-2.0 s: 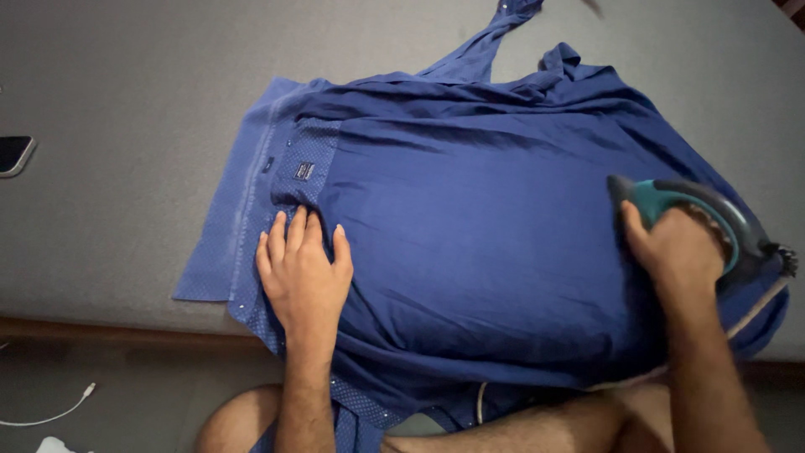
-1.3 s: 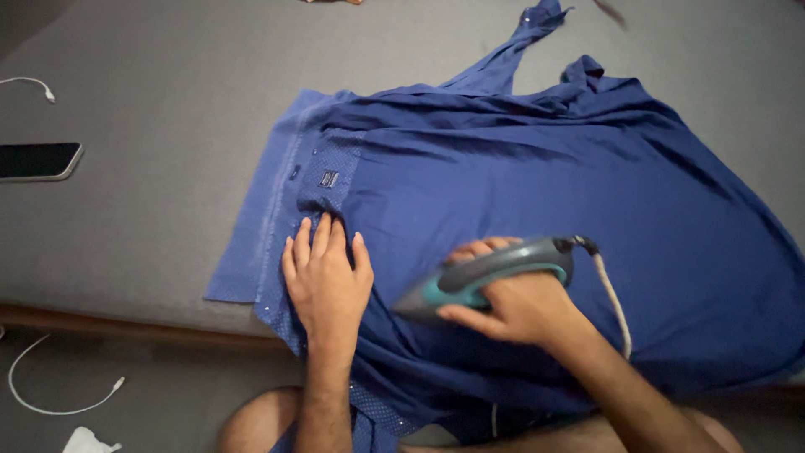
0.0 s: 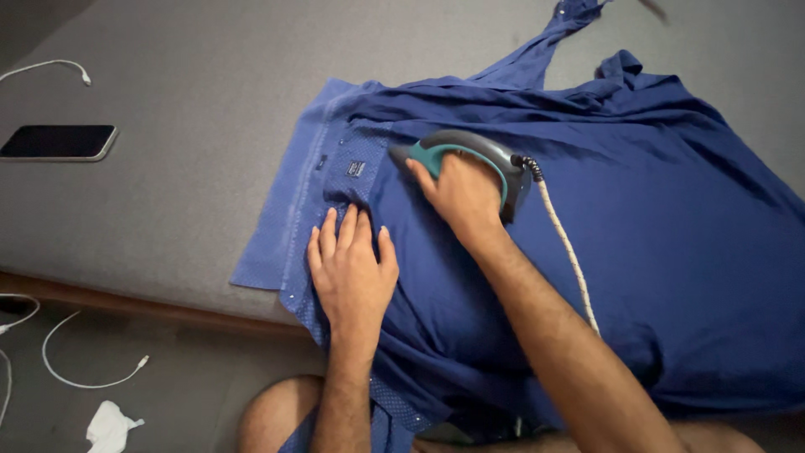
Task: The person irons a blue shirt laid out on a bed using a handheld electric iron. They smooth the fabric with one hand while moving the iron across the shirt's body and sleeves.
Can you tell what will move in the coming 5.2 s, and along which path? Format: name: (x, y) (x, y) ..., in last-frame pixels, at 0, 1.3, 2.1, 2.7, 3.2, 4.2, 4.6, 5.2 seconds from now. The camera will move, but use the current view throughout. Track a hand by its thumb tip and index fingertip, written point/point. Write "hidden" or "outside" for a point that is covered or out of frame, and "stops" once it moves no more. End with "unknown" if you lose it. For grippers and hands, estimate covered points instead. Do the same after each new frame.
teal and grey electric iron: (463, 169) (490, 278) (629, 214) (642, 257) (640, 312) (561, 313) (522, 297) (526, 205)
right hand: (409, 165)/(441, 157) (430, 287)/(459, 255) (567, 191)/(610, 191) (576, 250)/(608, 231) (574, 312)/(607, 283) (501, 322)/(529, 279) (465, 306)/(497, 265) (471, 199)/(502, 187)

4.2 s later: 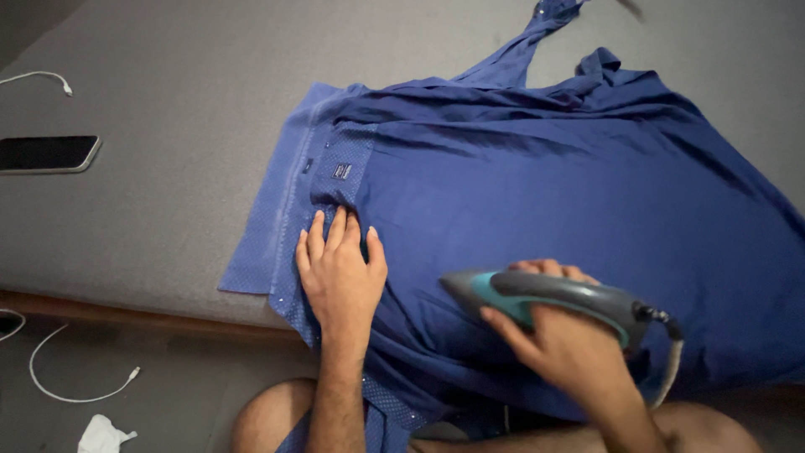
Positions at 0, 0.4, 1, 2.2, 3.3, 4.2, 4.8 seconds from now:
teal and grey electric iron: (546, 303) (507, 290) (511, 199) (787, 237) (665, 293) (631, 202) (615, 223)
right hand: (488, 314)/(514, 271) (451, 301)/(482, 259) (457, 195)/(487, 182) (724, 207)/(772, 220) (595, 288)/(635, 273) (572, 194)/(602, 175) (558, 227)/(583, 202)

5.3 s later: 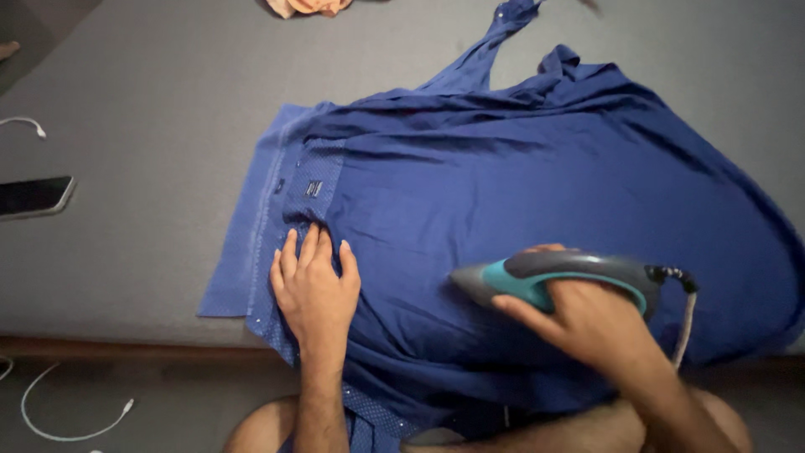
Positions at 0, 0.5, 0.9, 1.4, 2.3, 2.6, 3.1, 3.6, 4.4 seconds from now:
teal and grey electric iron: (558, 282) (496, 273) (487, 191) (486, 233) (469, 250) (446, 195) (440, 184) (442, 267) (446, 204)
right hand: (505, 304)/(527, 264) (440, 291)/(465, 253) (434, 199)/(455, 174) (435, 255)/(457, 219) (417, 275)/(441, 234) (403, 214)/(419, 180) (395, 197)/(413, 172) (388, 291)/(414, 254) (397, 206)/(416, 193)

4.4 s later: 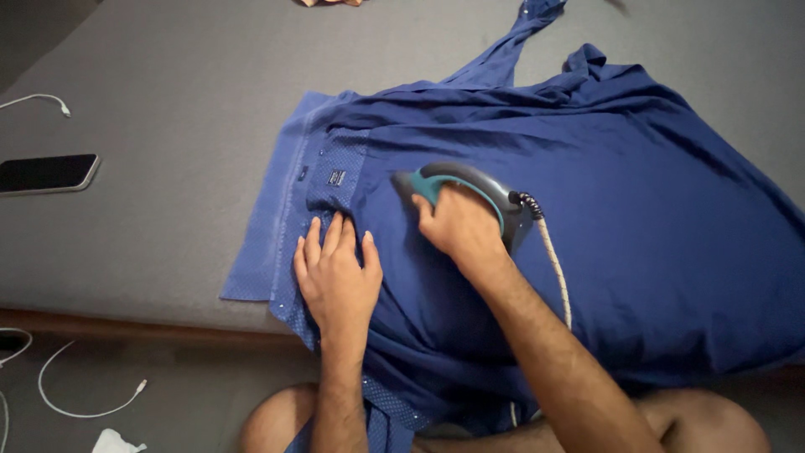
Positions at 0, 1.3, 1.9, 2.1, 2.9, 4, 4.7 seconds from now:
teal and grey electric iron: (465, 199) (763, 211) (713, 243) (703, 267) (640, 375) (535, 197) (477, 217)
right hand: (416, 199)/(435, 187) (705, 187)/(743, 207) (637, 235)/(684, 227) (625, 261)/(668, 246) (568, 362)/(619, 325) (481, 209)/(506, 182) (572, 262)/(564, 251)

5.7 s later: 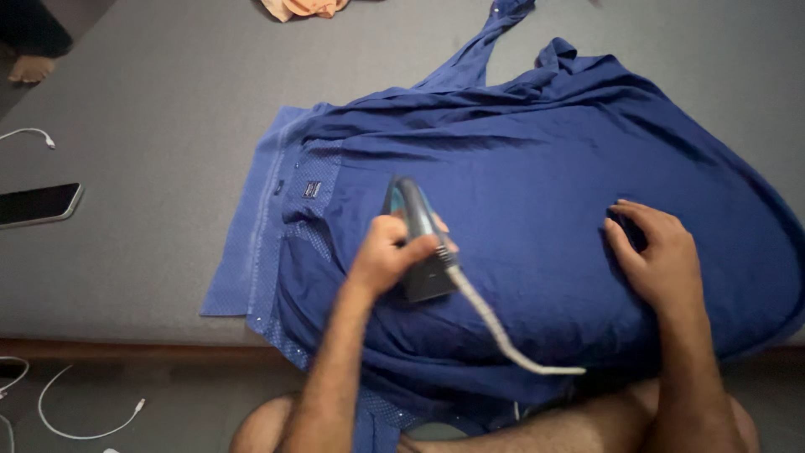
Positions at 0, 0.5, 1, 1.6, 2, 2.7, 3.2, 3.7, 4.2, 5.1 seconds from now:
teal and grey electric iron: (419, 239) (406, 241) (408, 243) (415, 244) (407, 227) (358, 159) (381, 212) (411, 285) (416, 286) (374, 199)
left hand: (436, 240)/(443, 244) (420, 292)/(369, 219) (380, 271)/(360, 214) (431, 278)/(412, 258) (455, 258)/(410, 208) (407, 173)/(370, 152) (435, 231)/(405, 203) (464, 314)/(434, 271) (470, 304)/(437, 265) (418, 169)/(389, 170)

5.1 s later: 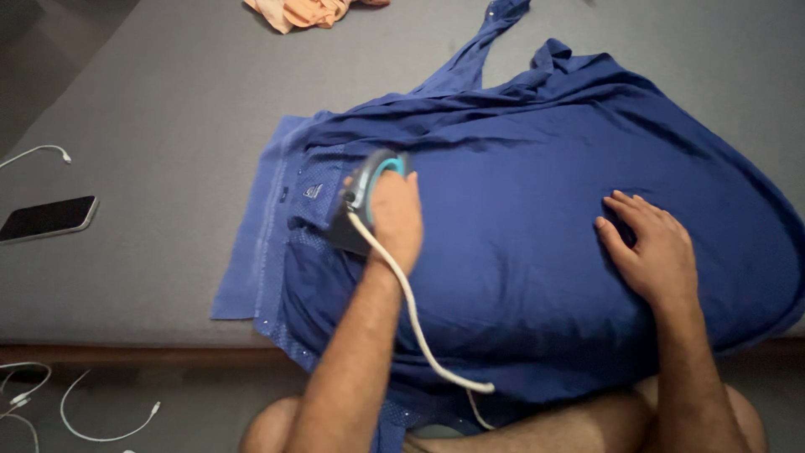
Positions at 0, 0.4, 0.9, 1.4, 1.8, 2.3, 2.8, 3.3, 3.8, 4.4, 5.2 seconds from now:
teal and grey electric iron: (371, 201) (446, 234) (515, 244) (446, 225) (351, 180) (354, 193) (395, 278) (405, 296) (399, 218) stops
left hand: (413, 171)/(385, 173) (483, 200)/(448, 214) (572, 260)/(546, 231) (488, 259)/(479, 215) (398, 197)/(377, 164) (403, 207)/(382, 177) (450, 295)/(419, 259) (458, 313)/(424, 272) (418, 251)/(411, 214) (315, 303)/(304, 327) (305, 306)/(290, 302)

